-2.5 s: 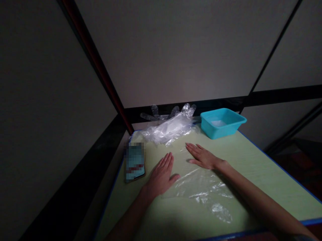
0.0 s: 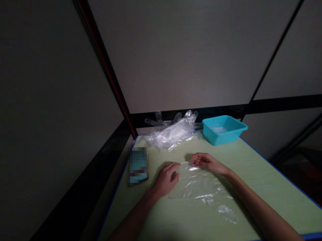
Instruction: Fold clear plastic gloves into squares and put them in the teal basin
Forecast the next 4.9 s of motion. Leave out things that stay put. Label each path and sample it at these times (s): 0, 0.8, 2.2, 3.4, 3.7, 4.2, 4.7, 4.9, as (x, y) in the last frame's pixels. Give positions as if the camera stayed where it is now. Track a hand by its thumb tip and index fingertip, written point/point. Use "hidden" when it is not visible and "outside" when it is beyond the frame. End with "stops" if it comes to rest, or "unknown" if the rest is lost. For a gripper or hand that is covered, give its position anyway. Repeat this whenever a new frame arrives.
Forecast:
clear plastic glove: (199, 185) (203, 183) (199, 182) (195, 171) stops
left hand: (177, 174)/(183, 167) (194, 176)/(195, 162) (169, 167)/(173, 162) (188, 192)/(197, 185) (190, 194)/(199, 187) (191, 194)/(200, 190) (196, 206)/(206, 192) (196, 205)/(205, 192)
right hand: (196, 164)/(191, 162) (200, 162)/(201, 165) (206, 156)/(202, 160) (232, 197)/(230, 200) (233, 191)/(229, 197) (209, 164)/(201, 162) (210, 157)/(206, 155) (206, 158)/(205, 158)

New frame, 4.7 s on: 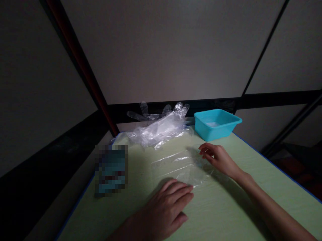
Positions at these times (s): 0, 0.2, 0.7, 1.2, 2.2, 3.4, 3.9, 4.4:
clear plastic glove: (184, 170) (184, 171) (184, 169) (184, 169) (189, 186) (191, 201) (189, 198) (188, 196)
left hand: (187, 220)/(199, 199) (186, 219)/(198, 199) (188, 218)/(196, 200) (181, 216)/(196, 194) (195, 240)/(207, 220) (162, 175)/(164, 160) (175, 176)/(178, 156) (174, 178)/(177, 158)
right hand: (204, 155)/(199, 152) (198, 155)/(197, 155) (193, 162)/(194, 163) (198, 180)/(194, 179) (195, 164)/(185, 158) (201, 163)/(186, 153) (189, 168)/(180, 157) (192, 163)/(181, 155)

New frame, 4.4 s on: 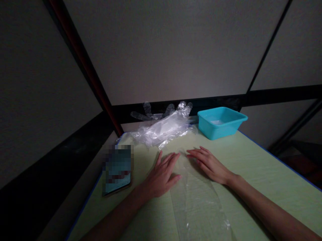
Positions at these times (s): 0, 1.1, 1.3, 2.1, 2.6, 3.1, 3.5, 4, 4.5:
clear plastic glove: (195, 195) (198, 197) (197, 197) (195, 193) (194, 192) (196, 193) (197, 176) (195, 169) (190, 162)
left hand: (180, 177)/(182, 157) (175, 164)/(184, 157) (174, 162)/(183, 155) (177, 159)/(186, 165) (177, 159)/(188, 168) (178, 159)/(190, 170) (177, 161)/(193, 171) (190, 178)/(195, 170) (177, 159)/(187, 159)

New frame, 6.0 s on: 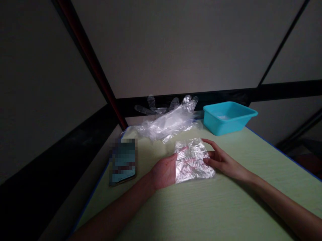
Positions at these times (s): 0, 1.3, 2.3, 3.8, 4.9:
clear plastic glove: (194, 161) (191, 165) (189, 164) (189, 164) (194, 170)
left hand: (181, 153)/(191, 148) (176, 157)/(170, 140) (173, 155)/(171, 140) (168, 154)/(173, 145) (188, 186)/(194, 160)
right hand: (204, 159)/(202, 141) (205, 162)/(201, 150) (201, 155)/(196, 142) (202, 159)/(195, 152) (211, 184)/(197, 151)

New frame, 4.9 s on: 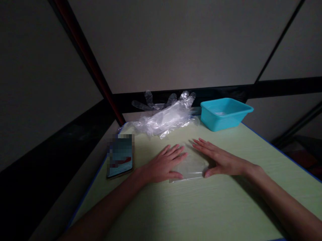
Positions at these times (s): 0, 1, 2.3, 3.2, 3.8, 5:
clear plastic glove: (189, 164) (188, 165) (181, 158) (182, 158) (182, 158) (185, 156)
left hand: (183, 180)/(189, 155) (178, 196)/(188, 152) (205, 206)/(204, 170) (206, 211)/(207, 175) (206, 214)/(209, 179) (175, 162)/(179, 149)

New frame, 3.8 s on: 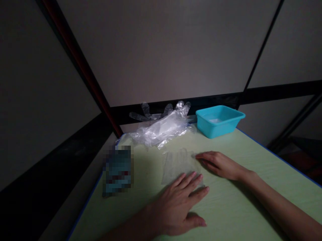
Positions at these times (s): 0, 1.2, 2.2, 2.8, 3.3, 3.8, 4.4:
clear plastic glove: (181, 169) (184, 167) (184, 161) (185, 160) (189, 173) (188, 180) (181, 178)
left hand: (209, 229)/(210, 190) (174, 173)/(178, 159) (178, 186)/(179, 172) (171, 168)/(176, 168) (172, 159)/(168, 165) (177, 167)/(174, 166) (168, 166)/(164, 148)
right hand: (203, 163)/(193, 159) (200, 187)/(192, 172) unknown

